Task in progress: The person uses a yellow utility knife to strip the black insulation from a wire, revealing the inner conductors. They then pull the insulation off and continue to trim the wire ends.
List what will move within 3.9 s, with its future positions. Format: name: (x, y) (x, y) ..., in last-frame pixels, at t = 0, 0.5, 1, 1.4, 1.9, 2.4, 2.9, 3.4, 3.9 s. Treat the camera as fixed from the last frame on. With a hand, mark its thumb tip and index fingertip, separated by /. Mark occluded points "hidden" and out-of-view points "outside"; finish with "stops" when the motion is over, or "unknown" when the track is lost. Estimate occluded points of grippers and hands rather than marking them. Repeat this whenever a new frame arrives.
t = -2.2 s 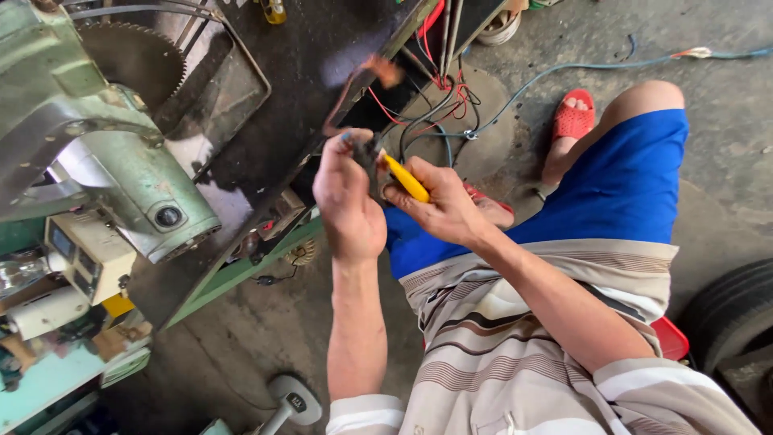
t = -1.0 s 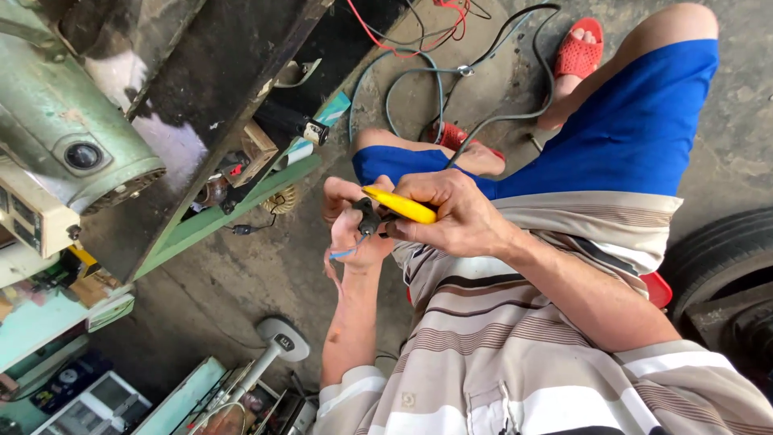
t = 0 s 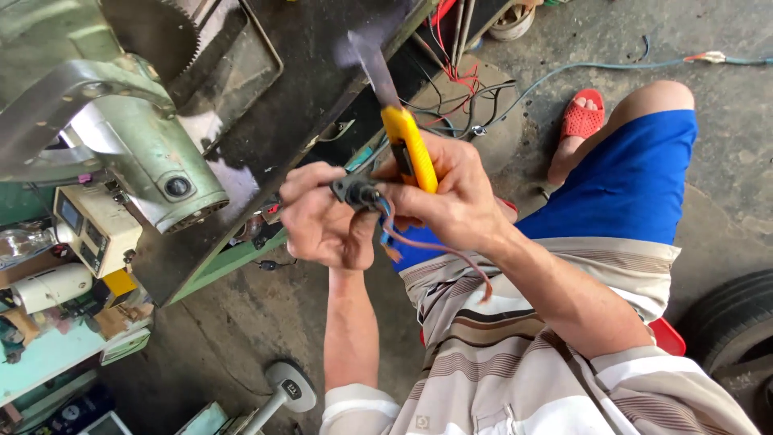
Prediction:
yellow utility knife: (407, 143) (370, 42) (410, 89) (383, 108) (386, 88) (384, 79) (391, 96) (392, 92) (385, 89)
black power cord with exposed wires: (366, 196) (330, 73) (335, 49) (340, 40) (344, 34) (352, 31) (355, 37) (356, 35) (349, 34)
small black rubber flange: (354, 190) (332, 80) (334, 52) (337, 45) (342, 34) (353, 30) (354, 41) (357, 39) (353, 27)
left hand: (379, 208)/(331, 193) (316, 93)/(329, 91) (325, 58)/(320, 50) (328, 50)/(326, 53) (342, 57)/(334, 52) (351, 49)/(341, 57) (347, 62)/(332, 49) (345, 60)/(341, 51) (342, 53)/(338, 18)
right hand: (377, 196)/(378, 184) (357, 92)/(372, 88) (396, 115)/(408, 69) (400, 139)/(398, 98) (401, 119)/(399, 76) (396, 117)/(398, 69) (405, 126)/(402, 82) (406, 125)/(403, 79) (397, 123)/(397, 76)

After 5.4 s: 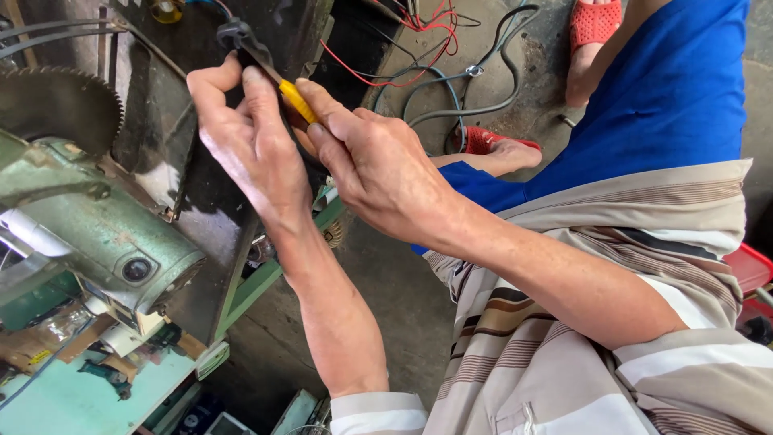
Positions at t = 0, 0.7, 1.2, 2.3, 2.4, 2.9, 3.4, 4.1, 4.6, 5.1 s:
yellow utility knife: (297, 103) (302, 82) (291, 88) (297, 97) (289, 88) (297, 74) (295, 88) (295, 91) (311, 80) (419, 148)
black power cord with exposed wires: (242, 43) (253, 35) (244, 46) (253, 40) (248, 33) (254, 32) (251, 42) (250, 41) (255, 48) (273, 142)
small black rubber flange: (233, 33) (251, 18) (237, 33) (251, 41) (243, 32) (244, 16) (243, 32) (240, 26) (242, 18) (284, 152)
left hand: (248, 72)/(250, 73) (260, 63)/(255, 61) (248, 68)/(254, 70) (256, 64)/(262, 82) (254, 63)/(261, 75) (256, 62)/(265, 79) (250, 64)/(258, 74) (245, 72)/(255, 76) (268, 79)/(250, 61) (280, 174)/(258, 143)
right hand: (314, 135)/(303, 78) (316, 102)/(287, 72) (315, 115)/(289, 72) (313, 141)/(306, 85) (310, 138)/(299, 77) (314, 100)/(286, 92) (316, 116)/(289, 86) (313, 125)/(295, 75) (330, 91)/(292, 70) (418, 177)/(421, 155)

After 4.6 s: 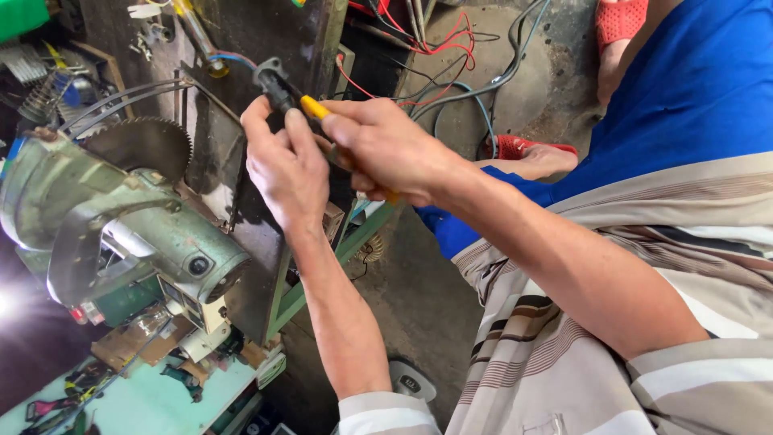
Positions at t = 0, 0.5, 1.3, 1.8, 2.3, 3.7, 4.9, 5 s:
yellow utility knife: (318, 112) (413, 159) (466, 181) outside outside (201, 55) (231, 51) (231, 51)
black power cord with exposed wires: (278, 92) (290, 162) (427, 196) (365, 202) (373, 196) (250, 285) (238, 180) (245, 181)
green circular saw: (111, 215) (111, 215) (111, 215) (111, 215) (111, 215) (111, 215) (172, 233) (170, 237)
small black rubber flange: (267, 71) (297, 172) (433, 187) outside hidden hidden (700, 103) (700, 103)
left hand: (288, 114)/(275, 102) (296, 187)/(279, 164) (421, 208)/(418, 186) (367, 217)/(374, 213) (389, 219)/(365, 182) (245, 286)/(236, 278) (144, 236)/(128, 236) (126, 253)/(115, 246)
right hand: (329, 119)/(306, 106) (413, 184)/(415, 165) (436, 198)/(432, 188) (668, 16)/(659, 25) outside (200, 99)/(189, 79) (249, 195)/(269, 185) (260, 197)/(280, 185)

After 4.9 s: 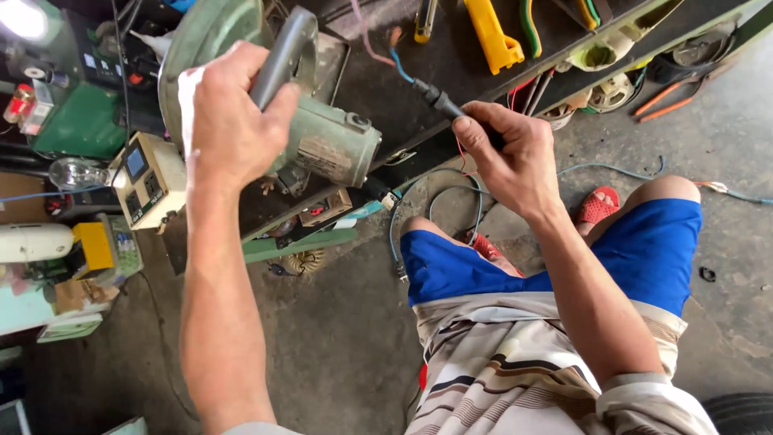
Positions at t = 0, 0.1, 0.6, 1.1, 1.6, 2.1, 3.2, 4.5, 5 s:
black power cord with exposed wires: (447, 106) (449, 112) (425, 144) (418, 131) (405, 125) (393, 110) (334, 77) (315, 72) (314, 80)
green circular saw: (280, 106) (278, 108) (269, 96) (272, 96) (273, 91) (272, 84) (274, 84) (280, 93) (286, 98)
left hand: (297, 88)/(280, 77) (277, 87)/(267, 75) (250, 97)/(249, 59) (290, 102)/(283, 63) (289, 64)/(294, 82) (298, 68)/(290, 79) (299, 80)/(277, 39) (300, 75)/(260, 43) (301, 77)/(261, 48)
right hand: (456, 122)/(454, 128) (460, 129)/(458, 134) (435, 163)/(434, 131) (422, 142)/(421, 121) (409, 133)/(409, 119) (397, 111)/(398, 101) (343, 74)/(352, 108) (317, 93)/(311, 109) (312, 101)/(321, 128)

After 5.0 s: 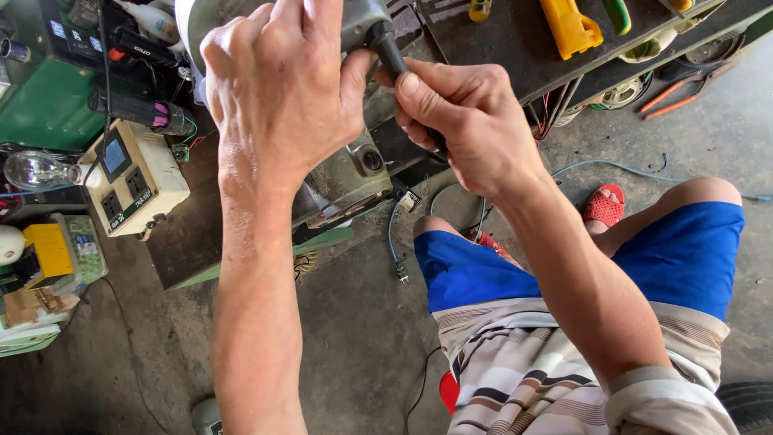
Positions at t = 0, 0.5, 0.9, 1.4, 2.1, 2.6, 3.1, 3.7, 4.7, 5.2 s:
black power cord with exposed wires: (389, 52) (392, 45) (393, 37) (399, 31) (388, 40) (413, 40) (410, 43) (489, 142) (493, 192) (475, 107)
green circular saw: (324, 79) (324, 70) (324, 66) (331, 83) (329, 81) (331, 78) (324, 74) (317, 67) (297, 70) (297, 70)
left hand: (360, 50)/(322, 7) (347, 50)/outside (344, 45)/outside (334, 58)/(343, 63) (353, 45)/outside (380, 29)/outside (358, 42)/(335, 2) (364, 30)/outside (506, 205)/(494, 179) (469, 123)/(457, 105)
right hand: (396, 78)/(396, 115) (393, 67)/(401, 110) (399, 61)/(395, 63) (407, 49)/(405, 83) (394, 54)/(413, 115) (489, 82)/(462, 76) (442, 104)/(429, 80) (517, 196)/(494, 178) (509, 235)/(491, 236) (583, 35)/(608, 3)

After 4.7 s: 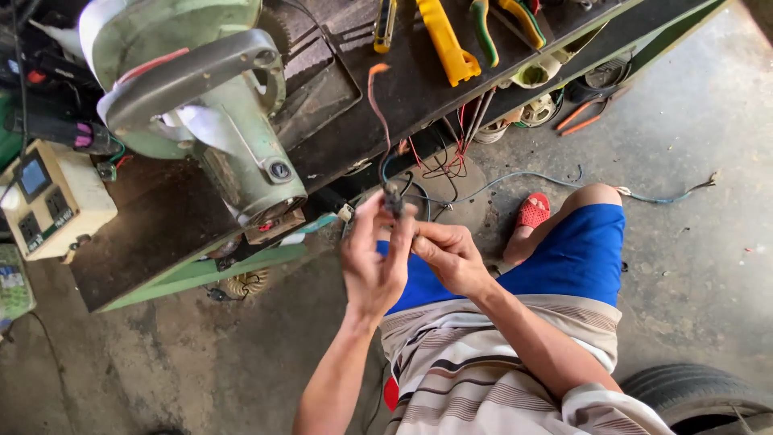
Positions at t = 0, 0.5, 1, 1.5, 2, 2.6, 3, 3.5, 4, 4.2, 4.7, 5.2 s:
yellow utility knife: (444, 40) (444, 40) (445, 38) (440, 104) (435, 169) (420, 154) (415, 156) (409, 148) (409, 145) (420, 160) (416, 147) (415, 154)
black power cord with exposed wires: (395, 203) (381, 129) (377, 116) (379, 113) (394, 126) (392, 121) (392, 122) (392, 124) (395, 119) stops
left hand: (397, 214)/(387, 192) (374, 143)/(365, 128) (375, 124)/(371, 119) (373, 116)/(375, 114) (398, 133)/(399, 138) (393, 137)/(396, 137) (392, 141)/(390, 140) (393, 144)/(388, 145) (394, 137)/(390, 144) stops
right hand: (416, 242)/(402, 243) (458, 71)/(472, 46) (452, 43)/(470, 47) unknown

